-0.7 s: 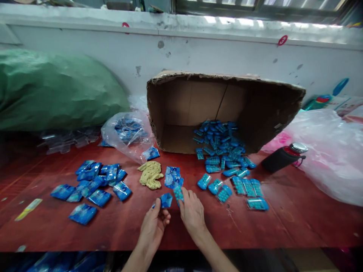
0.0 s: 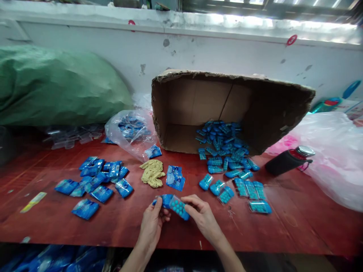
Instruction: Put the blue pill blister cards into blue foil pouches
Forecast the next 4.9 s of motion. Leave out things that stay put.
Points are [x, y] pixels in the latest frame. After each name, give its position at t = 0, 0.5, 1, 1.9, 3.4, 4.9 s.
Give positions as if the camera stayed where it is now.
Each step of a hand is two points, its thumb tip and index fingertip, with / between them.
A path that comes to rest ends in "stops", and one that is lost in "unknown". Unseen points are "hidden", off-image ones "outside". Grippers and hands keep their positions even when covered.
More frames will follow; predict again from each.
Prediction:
blue foil pouch: [164, 201] [163, 202] [166, 201] [176, 211] [102, 192] [102, 192]
blue foil pouch: hidden hidden hidden hidden [175, 178] [171, 196]
left hand: [164, 198]/[164, 204] [164, 199]/[164, 204] [168, 199]/[168, 203] [176, 209]/[181, 208] [167, 194]/[168, 194] [174, 192]/[174, 196]
right hand: [185, 205]/[180, 201] [185, 204]/[181, 201] [177, 214]/[172, 211] [179, 225]/[175, 196] [182, 183]/[181, 184] [176, 194]/[178, 202]

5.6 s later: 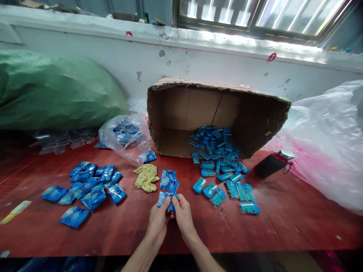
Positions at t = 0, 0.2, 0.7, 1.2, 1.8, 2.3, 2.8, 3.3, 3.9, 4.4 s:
blue foil pouch: [167, 201] [166, 202] [168, 201] [170, 203] [170, 201] [172, 197] [144, 202] [148, 202] [160, 202] [160, 203]
left hand: [172, 197]/[171, 202] [170, 200]/[168, 202] [173, 199]/[171, 206] [170, 200]/[172, 207] [167, 199]/[167, 208] [149, 174]/[149, 172] [146, 198]/[144, 200] [149, 198]/[149, 202] [159, 195]/[159, 203] [157, 199]/[158, 206]
right hand: [173, 197]/[175, 205] [171, 200]/[172, 205] [174, 198]/[174, 207] [174, 202]/[174, 209] [170, 198]/[169, 204] [173, 195]/[173, 201] [150, 192]/[149, 182] [158, 190]/[155, 196] [165, 198]/[164, 207] [195, 182]/[199, 180]

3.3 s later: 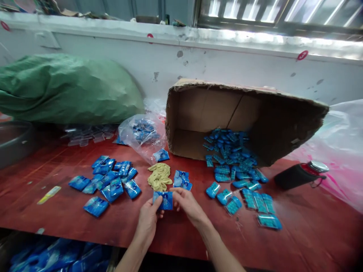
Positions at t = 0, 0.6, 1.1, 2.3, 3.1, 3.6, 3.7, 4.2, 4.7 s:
blue foil pouch: [163, 200] [174, 202] [174, 203] [174, 202] [176, 205] [174, 205] [173, 206] [173, 205] [176, 207]
blue pill blister card: [213, 190] [213, 190] [213, 188] [192, 205] [193, 211] [192, 213] stops
left hand: [164, 197]/[164, 201] [174, 195]/[173, 203] [171, 199]/[171, 206] [171, 200]/[172, 203] [171, 199]/[173, 202] [173, 199]/[173, 203] [173, 200]/[173, 202] [172, 200]/[171, 202] [176, 201]/[175, 201]
right hand: [173, 190]/[169, 196] [179, 199]/[178, 208] [209, 186]/[214, 184] [192, 209]/[190, 196] [192, 215]/[187, 201] [191, 215]/[189, 208] [191, 214]/[189, 207] [193, 216]/[190, 204] [190, 216]/[187, 205]

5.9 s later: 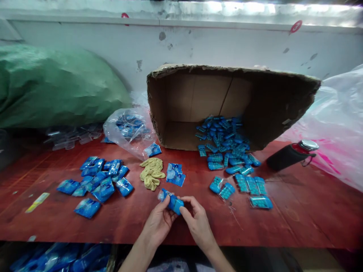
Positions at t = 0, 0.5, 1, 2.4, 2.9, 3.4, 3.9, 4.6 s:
blue foil pouch: [170, 201] [173, 204] [176, 208] [118, 187] stops
blue foil pouch: hidden hidden hidden hidden [174, 174] [175, 174] [172, 182] [172, 183]
left hand: [170, 197]/[172, 196] [171, 202]/[178, 198] [176, 209]/[182, 206] [148, 178]/[145, 169] [141, 181]/[142, 173] [154, 181]/[154, 176] [171, 183]/[173, 184] [172, 183]/[170, 186]
right hand: [183, 207]/[179, 201] [177, 220]/[182, 188] [180, 225]/[177, 193] [149, 178]/[149, 176] [181, 179]/[180, 181] [181, 175]/[181, 178] [176, 186]/[176, 177] [177, 176]/[179, 187]

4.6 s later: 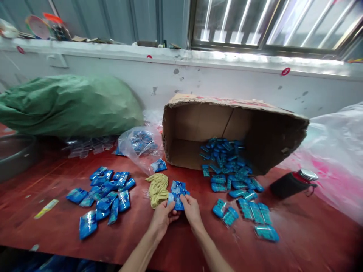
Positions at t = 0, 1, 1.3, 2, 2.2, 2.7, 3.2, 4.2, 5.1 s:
blue foil pouch: [177, 201] [177, 206] [178, 205] [181, 209] [178, 210] [179, 214] [181, 216] [177, 213] [178, 213]
blue pill blister card: [220, 208] [220, 208] [220, 208] [220, 207] [209, 205] [207, 205] [207, 205] [195, 214] [193, 217]
left hand: [177, 201]/[174, 204] [178, 201]/[177, 203] [182, 201]/[179, 204] [179, 204]/[179, 209] [176, 205]/[178, 209] [176, 206]/[177, 215] [180, 210]/[180, 216] [173, 207]/[175, 216] [174, 206]/[174, 208]
right hand: [182, 194]/[183, 206] [180, 200]/[180, 207] [183, 202]/[183, 209] [220, 204]/[221, 197] [209, 203]/[210, 196] [192, 210]/[190, 197] [186, 215]/[183, 203] [196, 217]/[192, 206] [191, 221]/[188, 212]

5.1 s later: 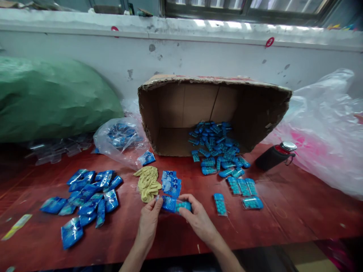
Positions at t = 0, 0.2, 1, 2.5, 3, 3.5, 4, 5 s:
blue foil pouch: [168, 204] [166, 202] [157, 199] [168, 206] [170, 209] [165, 204] [170, 208] [169, 210]
blue pill blister card: [183, 206] [180, 207] [173, 206] [174, 214] hidden hidden hidden hidden
left hand: [163, 199]/[164, 199] [166, 198]/[167, 197] [161, 196]/[163, 196] [166, 201]/[170, 201] [168, 203]/[172, 202] [173, 209]/[172, 206] [169, 206]/[172, 203] [173, 207]/[173, 206]
right hand: [182, 210]/[179, 201] [178, 211]/[176, 202] [178, 207]/[175, 199] [175, 217]/[175, 215] [175, 219]/[170, 198] [176, 212]/[174, 208] [176, 218]/[177, 199] [179, 216]/[180, 204]

